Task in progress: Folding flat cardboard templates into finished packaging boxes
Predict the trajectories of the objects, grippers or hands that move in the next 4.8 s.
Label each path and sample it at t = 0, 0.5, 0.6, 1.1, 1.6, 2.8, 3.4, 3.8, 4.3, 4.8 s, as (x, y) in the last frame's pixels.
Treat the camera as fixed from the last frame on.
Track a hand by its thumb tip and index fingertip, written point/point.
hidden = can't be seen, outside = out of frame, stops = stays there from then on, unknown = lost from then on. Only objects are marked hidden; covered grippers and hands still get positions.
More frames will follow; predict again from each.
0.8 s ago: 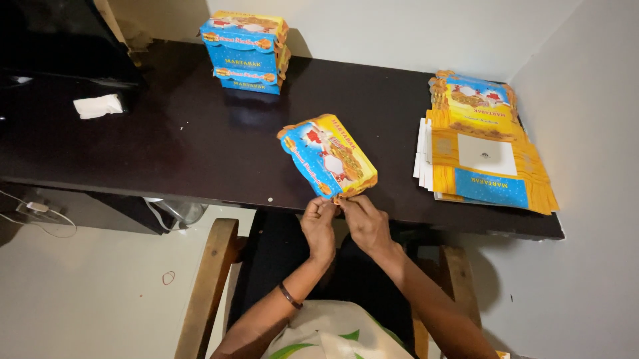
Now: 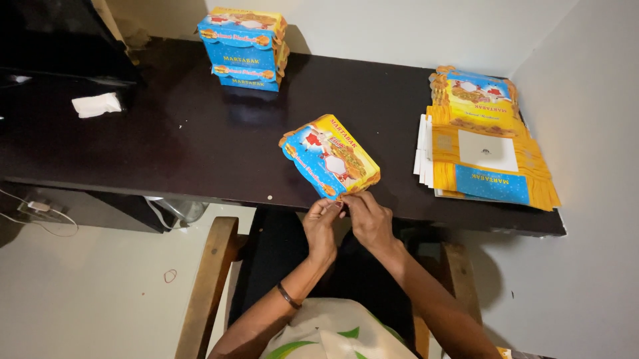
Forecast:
right hand: (350, 202)/(342, 198) (346, 202)/(342, 197) (352, 203)/(351, 197) (353, 200)/(344, 198) (351, 200)/(346, 199) (346, 200)/(348, 196) (342, 196)/(343, 193) (342, 195)/(343, 190) (344, 198)/(346, 190) (347, 196)/(349, 185)

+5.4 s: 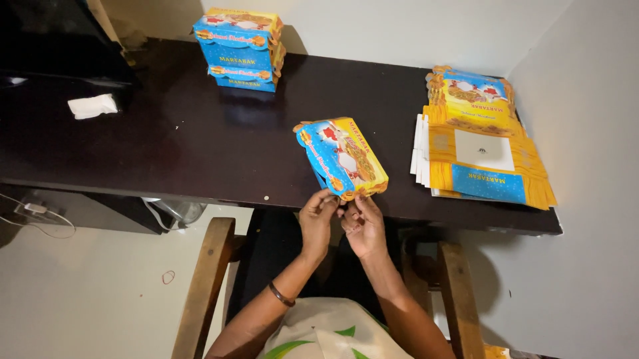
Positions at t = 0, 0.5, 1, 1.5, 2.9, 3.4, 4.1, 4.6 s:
left hand: (335, 200)/(337, 191) (342, 200)/(345, 195) (340, 199)/(343, 195) (344, 202)/(346, 197) (349, 207)/(351, 202) (352, 204)/(353, 203) (346, 201)/(347, 203) (337, 199)/(338, 199)
right hand: (356, 195)/(359, 204) (361, 201)/(358, 212) (351, 203)/(348, 195) (354, 203)/(348, 197) (356, 206)/(354, 201) (360, 205)/(357, 200) (366, 201)/(373, 177) (361, 200)/(364, 176)

